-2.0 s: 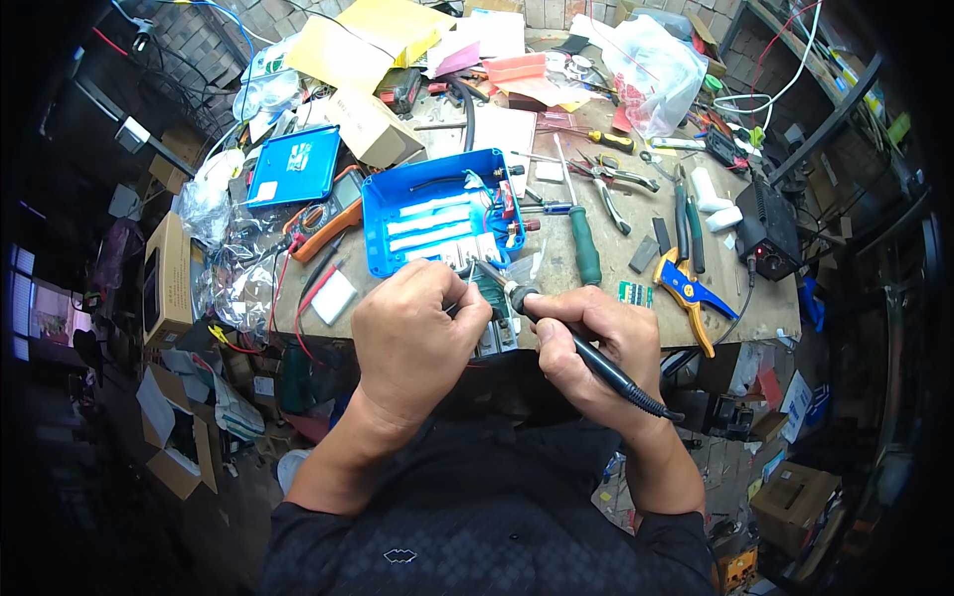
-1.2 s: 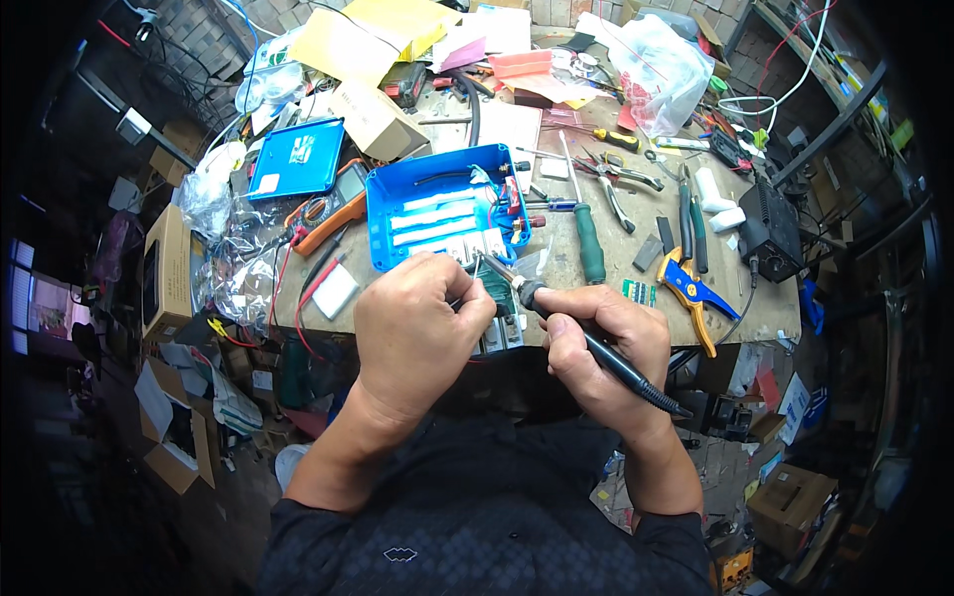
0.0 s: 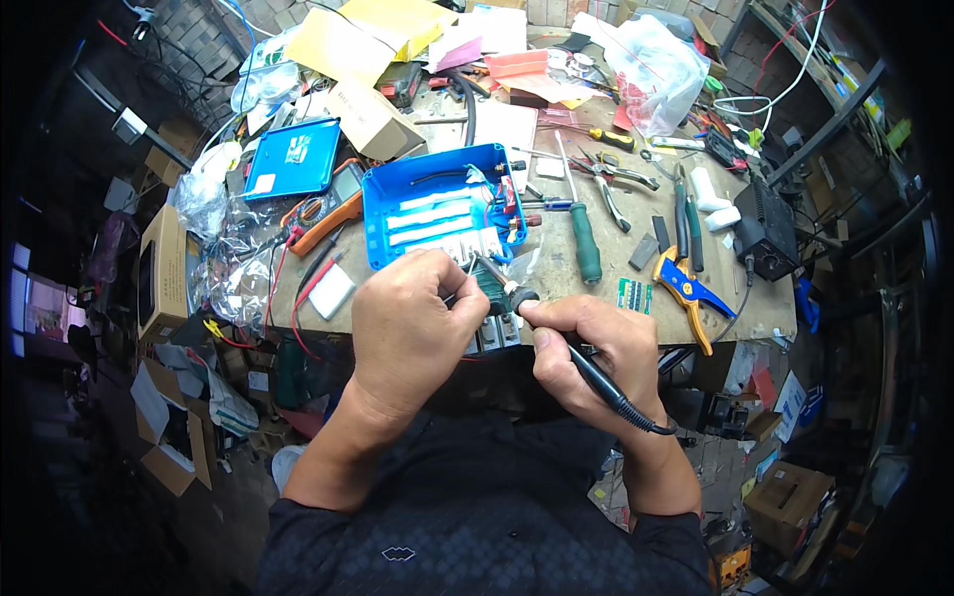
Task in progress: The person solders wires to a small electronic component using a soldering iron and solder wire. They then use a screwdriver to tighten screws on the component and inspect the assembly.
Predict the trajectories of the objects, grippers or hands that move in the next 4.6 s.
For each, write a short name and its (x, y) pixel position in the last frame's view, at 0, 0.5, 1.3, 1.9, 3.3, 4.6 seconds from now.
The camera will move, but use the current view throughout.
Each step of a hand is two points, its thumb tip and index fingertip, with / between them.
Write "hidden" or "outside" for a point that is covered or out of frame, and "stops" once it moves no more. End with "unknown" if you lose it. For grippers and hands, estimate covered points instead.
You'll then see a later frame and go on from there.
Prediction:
black soldering iron: (560, 343) (561, 343) (574, 328) (572, 318) (574, 306) (577, 315)
left hand: (467, 289)/(454, 298) (468, 288)/(455, 298) (467, 288)/(454, 296) (469, 285)/(457, 283) stops
right hand: (543, 332)/(529, 305) (544, 336)/(527, 307) (545, 326)/(540, 295) (548, 315)/(539, 290) (550, 308)/(541, 282) (551, 307)/(542, 291)

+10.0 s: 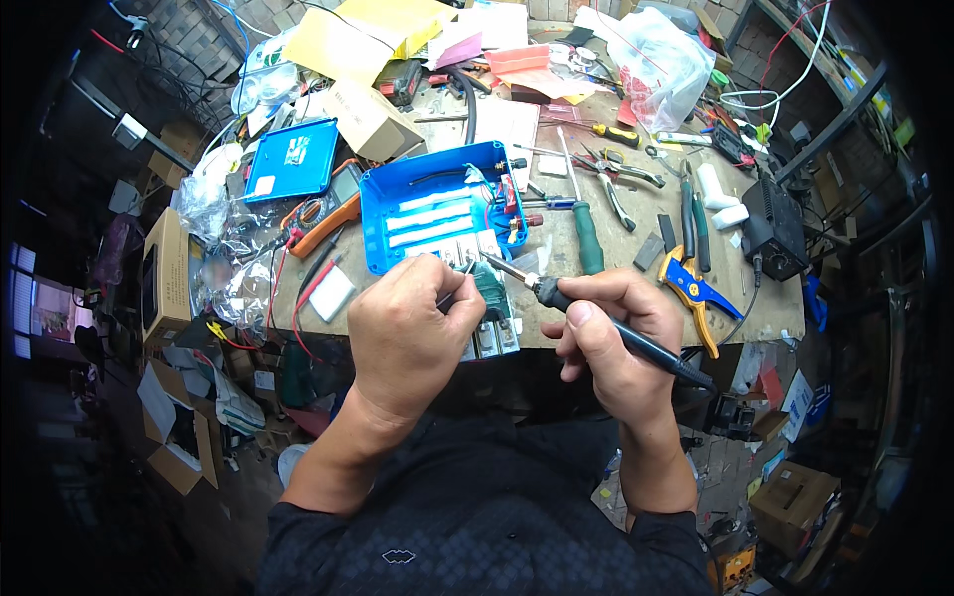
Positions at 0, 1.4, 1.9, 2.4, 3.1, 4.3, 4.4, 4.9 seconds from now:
black soldering iron: (596, 316) (805, 358) (830, 388) (797, 342) (798, 321) (800, 337) (795, 323) (787, 339)
thin white wire: hidden (463, 272) (436, 281) (407, 291) (432, 301) (415, 286) (408, 292) (398, 322)
right hand: (572, 311)/(563, 287) (816, 371)/(813, 352) (831, 393)/(823, 400) (795, 357)/(789, 347) (800, 344)/(790, 335) (781, 322)/(763, 343) (779, 314)/(769, 333) (808, 341)/(813, 337)

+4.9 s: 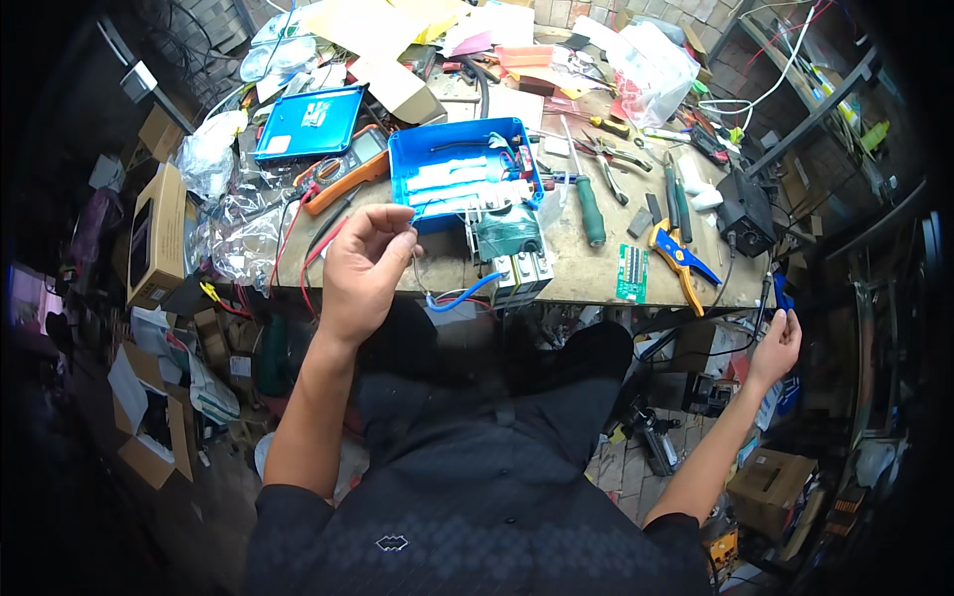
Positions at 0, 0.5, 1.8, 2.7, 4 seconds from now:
thin white wire: (419, 273) (412, 286) (439, 299) (446, 262) (428, 245)
left hand: (411, 237)/(411, 216) (418, 227)/(418, 203) (417, 405)/(415, 398) (411, 351)/(404, 336) (473, 311)/(481, 301)
right hand: (781, 312)/(785, 310) (440, 353)/(443, 320) (436, 383)/(437, 369) (458, 376)/(462, 378) (520, 339)/(520, 325)

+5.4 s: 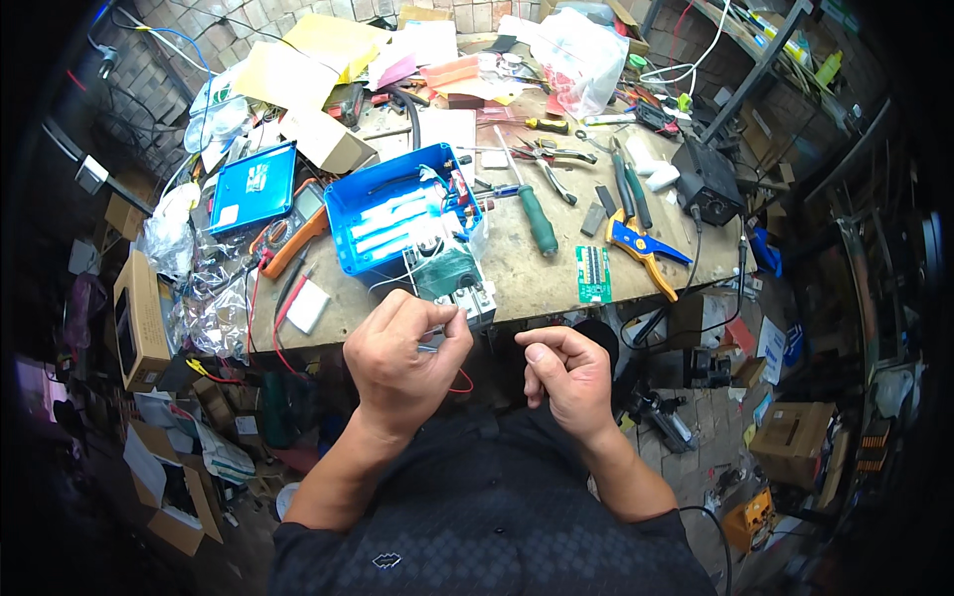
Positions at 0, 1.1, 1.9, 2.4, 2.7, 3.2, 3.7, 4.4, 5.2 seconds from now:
black soldering iron: (742, 253) (742, 253) (740, 262) (780, 302) (782, 331) (588, 370) (586, 364) (584, 344) (588, 326)
thin white wire: (374, 288) (386, 284) (452, 278) (467, 277) (484, 274) (500, 265) (466, 234) (498, 266) (498, 268)
left hand: (451, 315)/(444, 315) (451, 307)/(447, 305) (433, 274)/(429, 268) (453, 271)/(445, 267) (463, 267)/(454, 260) (469, 267)/(462, 257) (435, 246)/(427, 239) (465, 269)/(461, 259) (463, 269)/(458, 259)
right hand: (530, 346)/(517, 339) (706, 318)/(695, 311) (758, 283)/(741, 285) (781, 320)/(773, 317) (796, 344)/(784, 320) (591, 366)/(587, 337) (586, 362)/(583, 332) (576, 341)/(575, 315) (581, 318)/(577, 298)

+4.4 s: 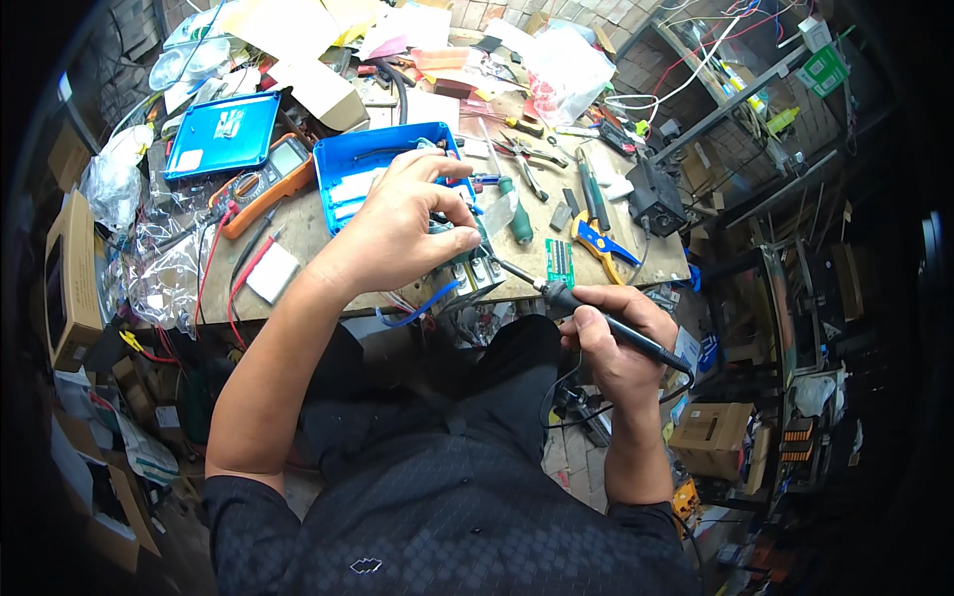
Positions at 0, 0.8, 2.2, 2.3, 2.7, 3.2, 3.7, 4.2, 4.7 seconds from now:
right hand: (578, 313)/(576, 291) (589, 292)/(581, 276) (586, 297)/(581, 279) (585, 301)/(580, 283) (577, 310)/(575, 289) (585, 301)/(579, 285) unknown

